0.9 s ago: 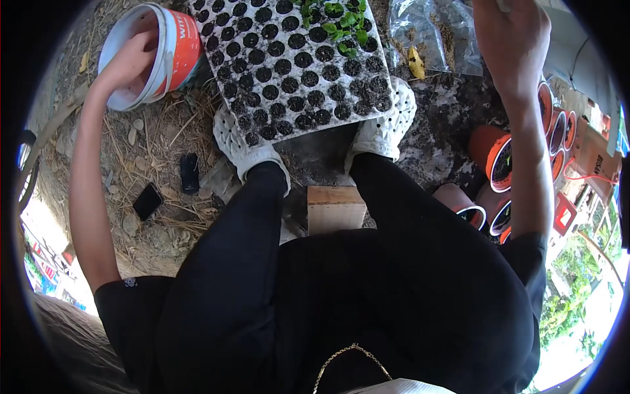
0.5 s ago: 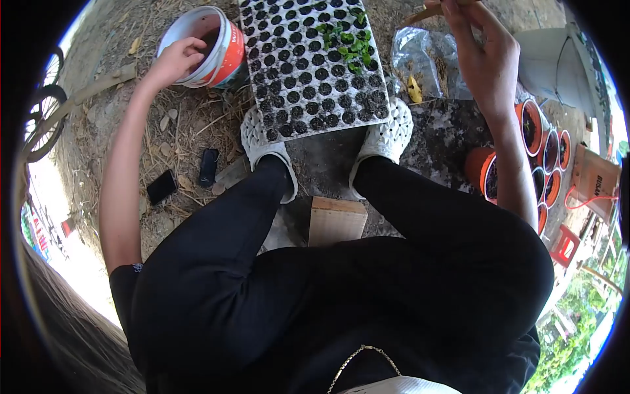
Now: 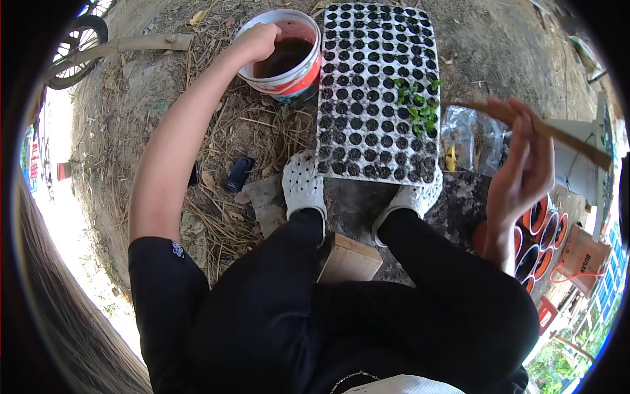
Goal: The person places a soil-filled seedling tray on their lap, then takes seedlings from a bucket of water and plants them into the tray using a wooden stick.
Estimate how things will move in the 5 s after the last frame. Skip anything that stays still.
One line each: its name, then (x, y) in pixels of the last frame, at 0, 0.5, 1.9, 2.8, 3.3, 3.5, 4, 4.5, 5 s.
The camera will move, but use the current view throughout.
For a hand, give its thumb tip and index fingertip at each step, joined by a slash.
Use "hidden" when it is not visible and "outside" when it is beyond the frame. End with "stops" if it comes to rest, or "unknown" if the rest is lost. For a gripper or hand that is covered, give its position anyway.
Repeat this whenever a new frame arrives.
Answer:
flat wooden stick: (530, 122) (516, 153) (503, 151) stops
small green seedling: hidden hidden (398, 117) (404, 118) (404, 112) (407, 111) (408, 111) (409, 110) (414, 111)
left hand: (265, 42)/(276, 39) (262, 58)/(263, 59) (397, 113)/(397, 100) (405, 110)/(399, 98) (403, 105)/(399, 97) (404, 106)/(399, 97) (403, 111)/(399, 96) (401, 114)/(400, 96) (404, 113)/(402, 109)
right hand: (522, 119)/(513, 97) (546, 163)/(530, 129) (487, 141)/(494, 138) (474, 133)/(482, 128) (474, 133)/(482, 128) (475, 134)/(483, 129) stops

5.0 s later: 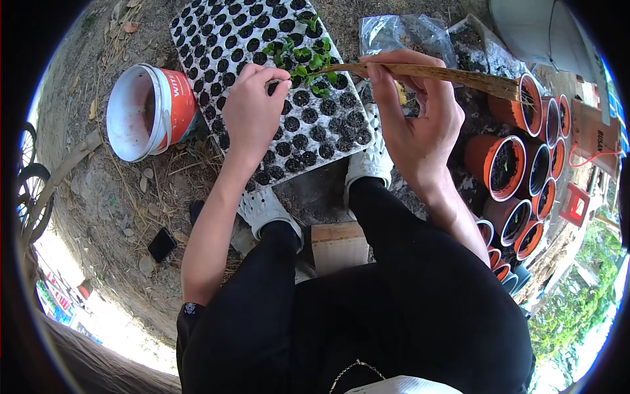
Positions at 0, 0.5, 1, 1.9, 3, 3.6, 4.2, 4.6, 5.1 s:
flat wooden stick: (421, 71) (423, 73) (418, 72) (381, 64) (358, 70) (371, 78) (408, 65) (409, 66) (416, 62)
small green seedling: (299, 73) (301, 74) (302, 77) (280, 80) (296, 80) (296, 78) (270, 87) stops
left hand: (287, 85)/(283, 80) (286, 91)/(288, 82) (289, 93)/(291, 86) (261, 87)/(263, 77) (279, 95)/(288, 83) (280, 94)/(289, 81) (118, 96)/(117, 85) (143, 120)/(143, 115) (145, 114)/(145, 111)
right hand: (375, 71)/(383, 57) (377, 73)/(386, 59) (375, 72)/(382, 59) (341, 69)/(344, 54) (325, 75)/(322, 64) (330, 75)/(328, 63) (376, 61)/(387, 42) (381, 63)/(393, 44) (389, 62)/(401, 44)

